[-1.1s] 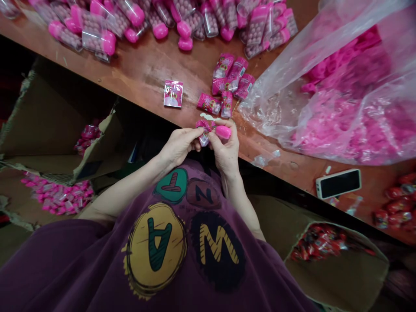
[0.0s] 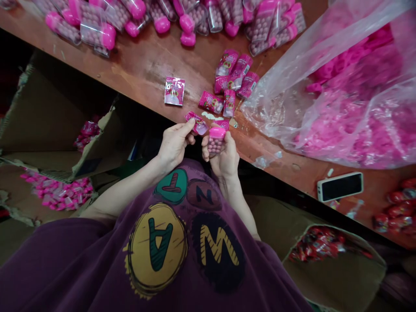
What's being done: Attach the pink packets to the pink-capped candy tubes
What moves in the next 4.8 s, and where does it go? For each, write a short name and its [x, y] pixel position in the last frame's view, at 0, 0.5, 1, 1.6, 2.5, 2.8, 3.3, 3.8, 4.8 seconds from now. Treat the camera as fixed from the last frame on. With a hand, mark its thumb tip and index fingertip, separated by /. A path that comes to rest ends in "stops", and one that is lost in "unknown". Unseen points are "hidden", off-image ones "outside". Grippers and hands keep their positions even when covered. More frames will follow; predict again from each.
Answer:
pink-capped candy tube: [216, 141] [210, 141] [213, 136] [229, 129] [242, 135] [236, 137] [224, 140] [225, 147] [227, 139]
pink printed packet: [197, 124] [194, 122] [201, 113] [232, 101] [238, 117] [231, 116] [222, 113] [210, 112] [211, 116]
left hand: [198, 114]/[194, 130] [196, 114]/[193, 128] [204, 107]/[199, 127] [237, 107]/[222, 123] [247, 125]/[236, 131] [242, 125]/[229, 131] [226, 110]/[217, 127] [214, 101]/[210, 119] [217, 105]/[209, 124]
right hand: [228, 127]/[208, 125] [216, 136]/[213, 124] [221, 132]/[222, 120] [240, 126]/[237, 114] [239, 139]/[249, 124] [239, 140]/[243, 125] [233, 135]/[231, 127] [236, 140]/[221, 139] [219, 143]/[230, 130]

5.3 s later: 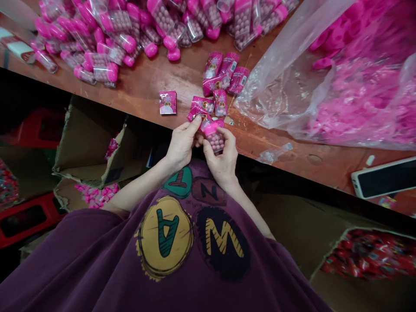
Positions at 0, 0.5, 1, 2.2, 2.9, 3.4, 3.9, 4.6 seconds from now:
pink-capped candy tube: [214, 138] [213, 138] [210, 139] [208, 135] [199, 131] [186, 135] [189, 114] [189, 114]
pink printed packet: [200, 118] [205, 125] [206, 128] [199, 124] [197, 129] [186, 135] [192, 116] [192, 116]
pink printed packet: [219, 124] [219, 124] [219, 124] [219, 124] [219, 124] [219, 124] [209, 139] [149, 100]
left hand: [202, 109]/[200, 130] [213, 122]/[210, 129] [213, 131]/[213, 132] [206, 127]/[205, 136] [205, 129]/[204, 137] [192, 134]/[194, 141] [200, 129]/[203, 147] [151, 95]/[157, 111]
right hand: [205, 141]/[216, 127] [203, 147]/[216, 126] [202, 146]/[219, 122] [202, 143]/[212, 122] [198, 141]/[206, 121] [183, 147]/[191, 127] [218, 146]/[211, 138] [186, 57]/[181, 51]

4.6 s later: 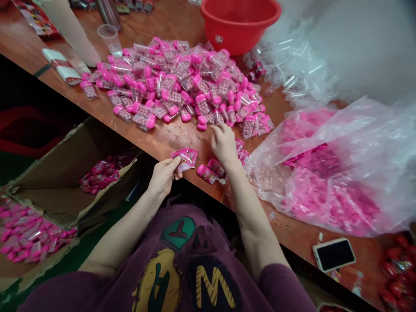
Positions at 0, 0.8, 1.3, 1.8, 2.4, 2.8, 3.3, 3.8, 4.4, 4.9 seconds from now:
pink printed packet: [185, 159] [198, 185] [223, 209] [224, 209] [218, 200] [219, 199] [222, 200] [220, 200] [216, 198] [218, 201]
pink-capped candy tube: hidden [224, 174] [233, 202] [233, 204] [221, 208] [216, 203] [215, 203] [213, 202] [211, 203] [210, 199]
left hand: [185, 155]/[181, 165] [199, 173]/[195, 183] [224, 198]/[215, 203] [221, 192]/[215, 200] [213, 181]/[207, 191] [215, 183]/[209, 193] [224, 195]/[217, 200] [221, 194]/[214, 199] [215, 191]/[215, 197] [218, 197]/[213, 207]
right hand: [212, 133]/[208, 126] [212, 177]/[214, 177] [223, 202]/[221, 205] [225, 199]/[222, 206] [225, 204]/[219, 206] [219, 202]/[213, 204] [215, 204]/[213, 206] [216, 205]/[216, 195] [217, 205]/[215, 190] [214, 207]/[214, 190]

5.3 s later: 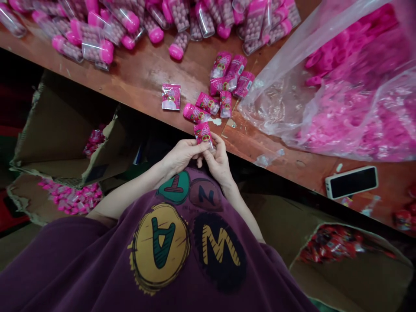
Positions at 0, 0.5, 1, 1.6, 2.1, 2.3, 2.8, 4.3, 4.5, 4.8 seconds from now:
pink printed packet: [203, 136] [189, 132] [174, 112] hidden hidden hidden hidden hidden hidden hidden
pink-capped candy tube: [203, 138] [189, 133] [174, 112] hidden hidden hidden hidden hidden hidden hidden
bunch of pink-wrapped candy tubes: [223, 83] [223, 83] [220, 94] [217, 90] [219, 79] [223, 71] [236, 72] [216, 57] [178, 38] [84, 113]
left hand: [215, 143]/[209, 151] [202, 138]/[202, 141] [190, 111]/[197, 124] [187, 129]/[198, 116] [195, 120]/[214, 100] [202, 108]/[220, 91] [217, 87]/[231, 72] [214, 43]/[216, 37] [160, 34]/[164, 29] [75, 107]/[76, 105]
right hand: [203, 149]/[207, 134] [207, 136]/[208, 129] [221, 62]/[239, 52] [221, 113]/[227, 93] [229, 90]/[224, 76] [226, 90]/[227, 76] [246, 75]/[258, 54] [218, 36]/[224, 33] [173, 26]/[177, 22] [74, 109]/[82, 96]

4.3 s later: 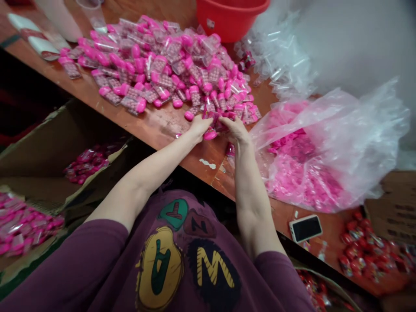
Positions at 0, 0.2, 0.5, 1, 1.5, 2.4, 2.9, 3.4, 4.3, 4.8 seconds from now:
bunch of pink-wrapped candy tubes: [216, 124] [195, 110] [97, 136] [94, 156] hidden hidden hidden hidden hidden hidden
pink-capped candy tube: [191, 113] [191, 113] [191, 113] [191, 113] [191, 113] [191, 113] [200, 120] [204, 120] stops
left hand: [216, 117]/[218, 114] [186, 106]/[188, 104] [92, 130]/[94, 129] [73, 140]/[73, 139] [236, 161]/[240, 148] [112, 153]/[90, 142] [151, 104]/[136, 91] [177, 93]/[157, 81] [95, 61]/[83, 54] [110, 75]/[112, 71]
right hand: [220, 116]/[223, 114] [195, 105]/[196, 102] [94, 133]/[103, 123] [155, 179]/[153, 175] [209, 182]/[208, 183] [199, 127]/[192, 122] [201, 122]/[196, 118] [204, 121]/[204, 114] [202, 121]/[206, 116] [200, 121]/[206, 115]

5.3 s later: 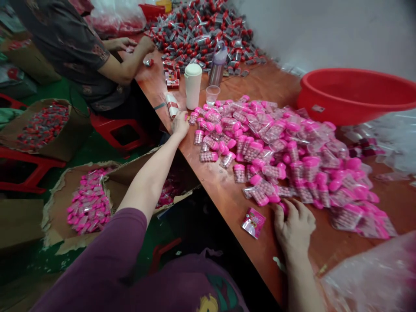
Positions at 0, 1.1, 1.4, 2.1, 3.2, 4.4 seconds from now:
stack of pink printed packets: [254, 223] [254, 223] [254, 223] [254, 223] [253, 227] [252, 238]
pink-capped candy tube: [284, 208] [282, 207] [281, 209] [284, 212] [276, 229] [276, 229]
left hand: [185, 120]/[189, 113] [174, 123]/[177, 120] unknown
right hand: [274, 205]/[282, 198] [274, 204]/[278, 197] [279, 216]/[279, 198] [282, 217]/[282, 208] [260, 240]/[260, 231] [258, 251]/[255, 239]

